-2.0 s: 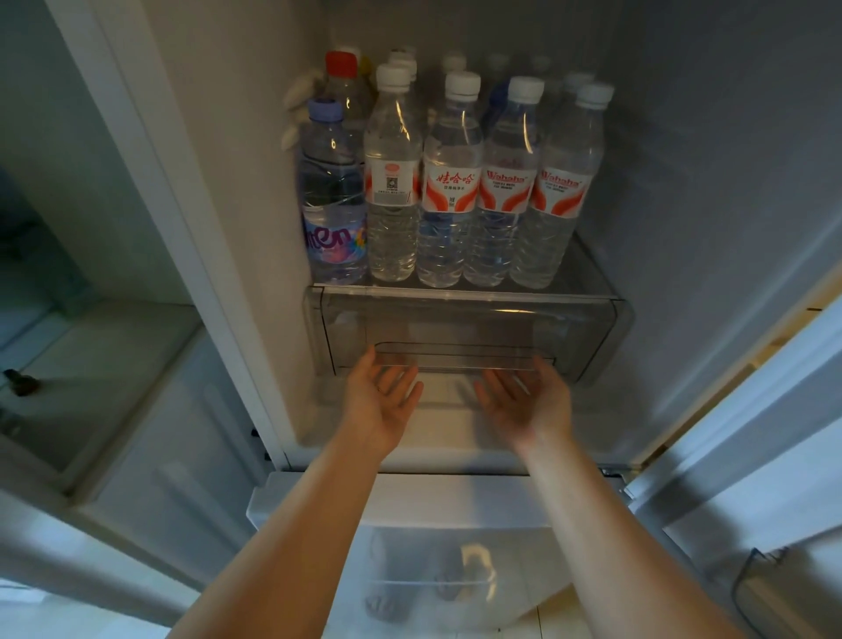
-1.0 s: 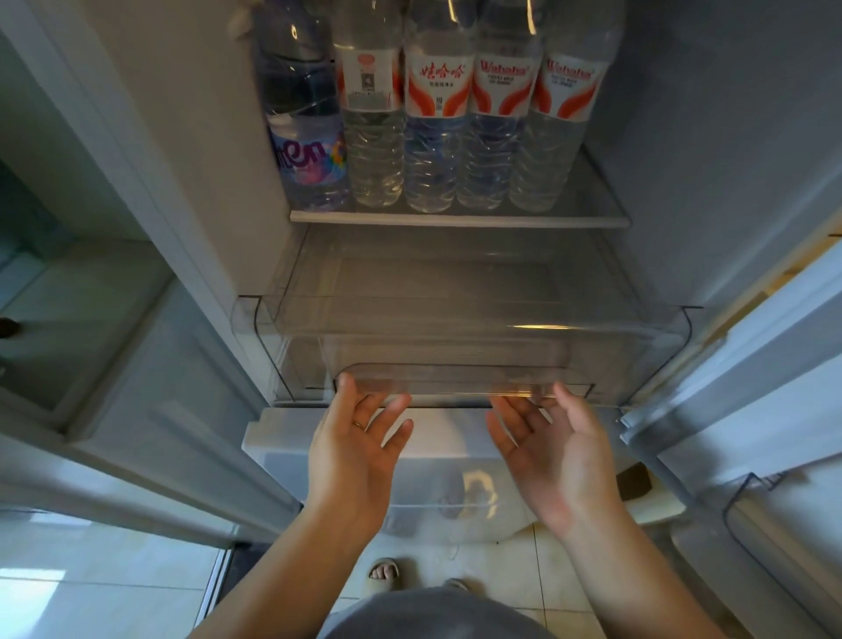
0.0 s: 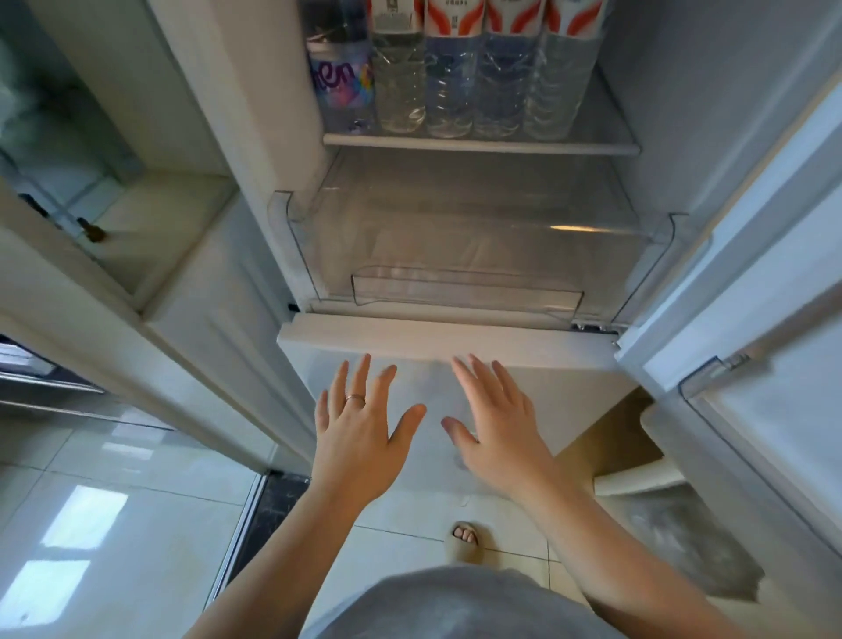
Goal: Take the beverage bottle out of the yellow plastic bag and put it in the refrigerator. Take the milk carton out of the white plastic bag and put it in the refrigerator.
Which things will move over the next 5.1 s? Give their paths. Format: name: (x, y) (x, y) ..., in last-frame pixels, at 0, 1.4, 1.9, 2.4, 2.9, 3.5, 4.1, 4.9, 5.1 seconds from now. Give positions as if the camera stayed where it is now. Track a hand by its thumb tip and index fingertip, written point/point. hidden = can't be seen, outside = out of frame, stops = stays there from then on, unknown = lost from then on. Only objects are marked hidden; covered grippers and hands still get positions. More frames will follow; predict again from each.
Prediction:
left hand: (419, 402)/(390, 362) outside outside outside outside outside outside outside/(813, 281) outside/(814, 282)
right hand: (442, 410)/(454, 351) outside outside outside outside outside outside outside outside

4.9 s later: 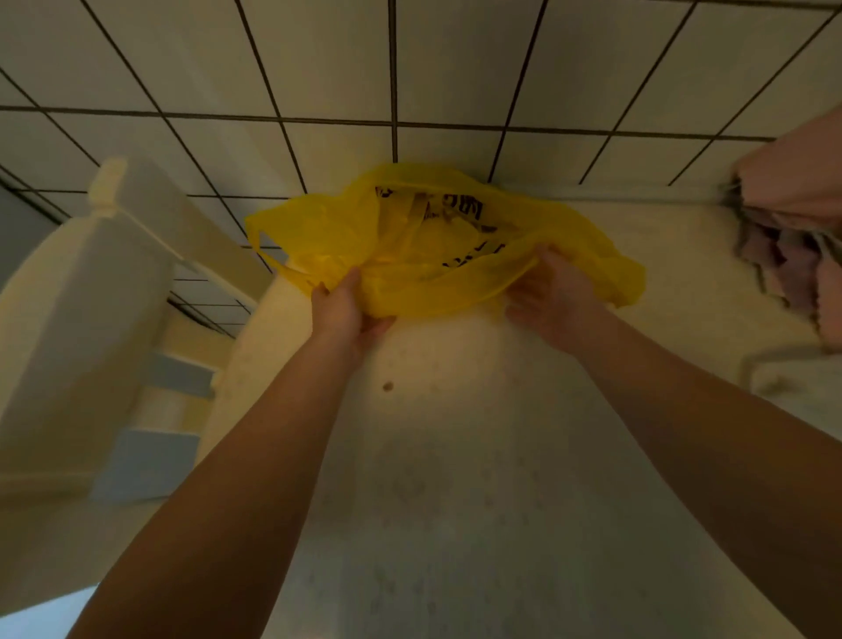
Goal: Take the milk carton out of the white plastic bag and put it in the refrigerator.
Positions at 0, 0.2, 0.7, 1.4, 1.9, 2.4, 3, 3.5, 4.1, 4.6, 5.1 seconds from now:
white plastic bag: (803, 389) (803, 389) (803, 389) (803, 389) (803, 389) (761, 446) (781, 434) (703, 465) (465, 535) (460, 542) (450, 544)
left hand: (358, 271)/(343, 274) (361, 274)/(337, 278) (433, 550)/(400, 482) outside outside outside outside outside outside outside outside
right hand: (531, 248)/(515, 258) (527, 254)/(515, 259) (546, 516)/(555, 455) outside outside outside outside outside outside outside outside/(604, 624)

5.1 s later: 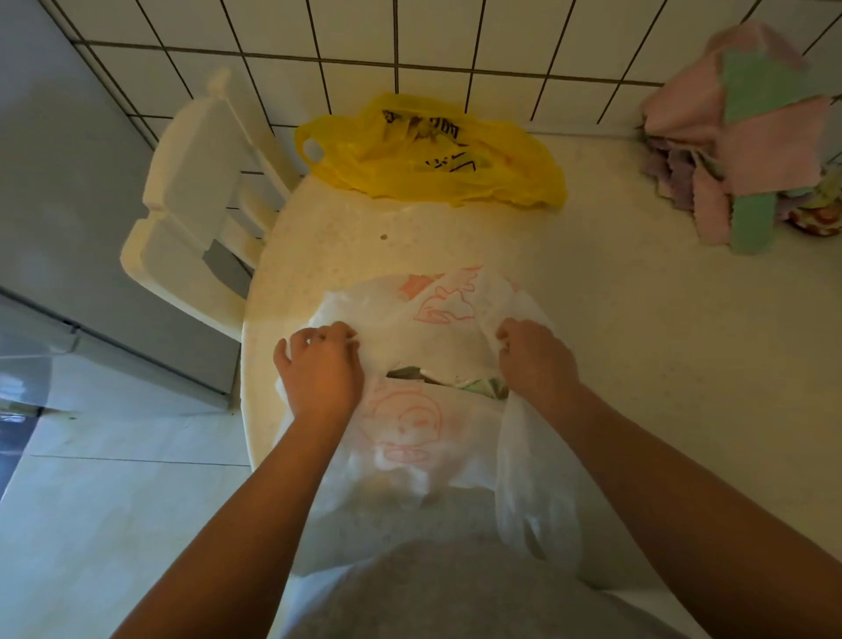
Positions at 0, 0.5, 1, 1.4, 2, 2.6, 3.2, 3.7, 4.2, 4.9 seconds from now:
white plastic bag: (428, 389) (430, 362) (438, 350) (433, 329) (395, 357) (390, 378) (398, 392) (400, 411) stops
left hand: (347, 339)/(346, 335) (351, 241)/(343, 261) (366, 235)/(354, 242) (396, 282)/(402, 274) (336, 359)/(315, 342) (287, 392)/(294, 389) (387, 478)/(387, 446) (375, 491)/(376, 488) (369, 422)/(370, 381) (365, 432)/(357, 392)
right hand: (511, 343)/(502, 329) (505, 306)/(503, 316) (521, 248)/(519, 250) (453, 254)/(451, 231) (447, 366)/(450, 357) (474, 448)/(472, 436) (483, 471)/(486, 448) (452, 486)/(468, 472) (478, 422)/(463, 371) (463, 442)/(497, 406)

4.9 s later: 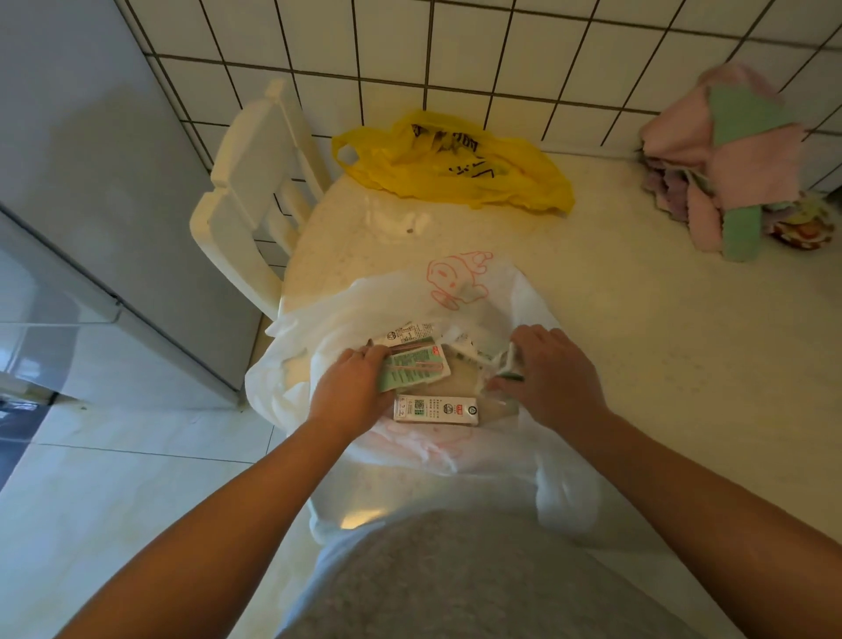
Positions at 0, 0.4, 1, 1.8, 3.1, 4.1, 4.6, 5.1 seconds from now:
green and white milk carton: (412, 368) (400, 390) outside hidden outside outside outside outside
green and white milk carton: (503, 365) (533, 385) outside outside outside outside outside outside
left hand: (395, 386)/(389, 352) (395, 423)/(376, 406) outside unknown
right hand: (486, 392)/(519, 358) (555, 376)/(567, 377) outside outside outside outside outside outside

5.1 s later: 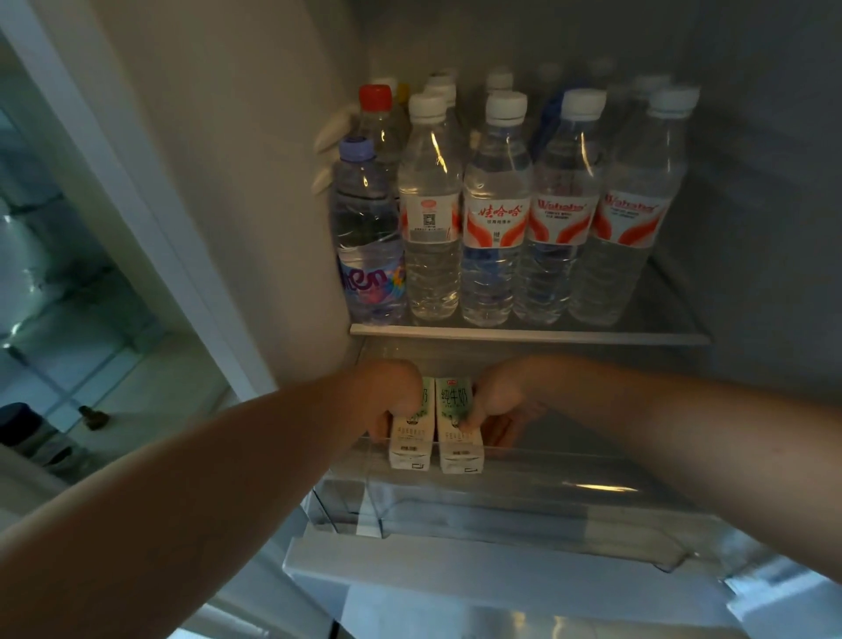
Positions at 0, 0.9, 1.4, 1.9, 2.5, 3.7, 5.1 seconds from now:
green and white milk carton: (413, 424) (403, 406) (402, 349) (398, 348) hidden outside hidden
green and white milk carton: (459, 424) (438, 394) (437, 378) (439, 376) (440, 382) (440, 382) hidden
left hand: (412, 408)/(407, 417) (405, 416)/(401, 394) (407, 396)/(401, 376) (415, 395)/(410, 387) (397, 454)/(389, 380) unknown
right hand: (464, 434)/(461, 430) (440, 432)/(460, 409) (422, 406)/(443, 378) (449, 401)/(448, 383) (446, 488)/(470, 381) outside unknown

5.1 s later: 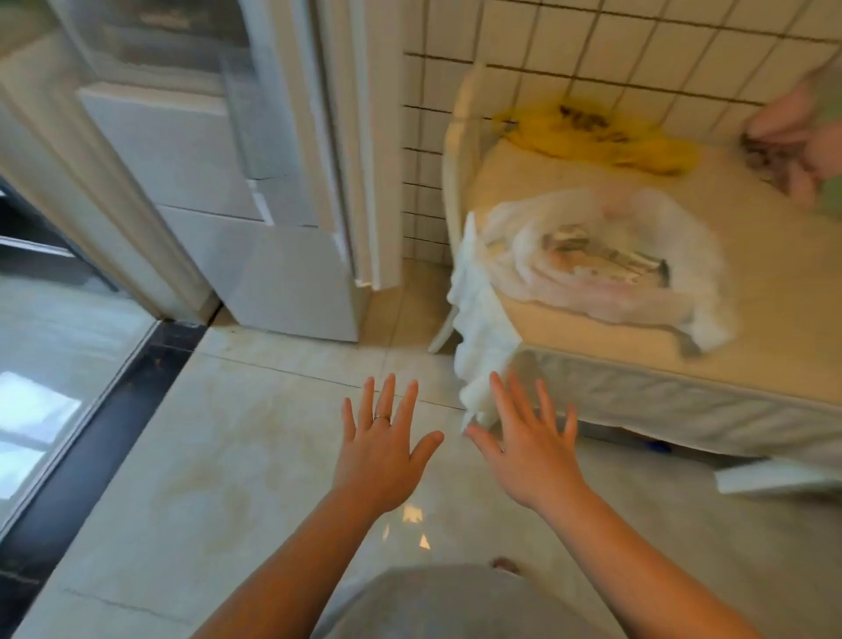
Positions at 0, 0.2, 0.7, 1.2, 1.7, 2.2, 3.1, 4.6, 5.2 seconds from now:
white plastic bag: (605, 260) (605, 260) (605, 260) (605, 260) (605, 263) (611, 264) (587, 246) (568, 252) (568, 252)
green and white milk carton: hidden hidden (548, 245) (548, 245) (548, 245) (548, 245) (548, 245) (542, 232) (563, 193)
green and white milk carton: hidden hidden (636, 262) (636, 262) (636, 262) (636, 262) (636, 262) (592, 211) (664, 196)
left hand: (441, 429)/(411, 376) (561, 411)/(519, 360) (645, 340)/(608, 303) (589, 300)/(584, 271) (603, 308)/(611, 306) (599, 256)/(593, 233) (508, 188)/(510, 187) (565, 224)/(540, 224) (593, 177)/(575, 159)
right hand: (469, 417)/(497, 367) (595, 406)/(618, 359) (700, 346)/(711, 312) (662, 325)/(646, 275) (701, 306)/(691, 268) (671, 266)/(671, 234) (640, 179)/(631, 179) (615, 212)/(603, 202) (685, 190)/(674, 186)

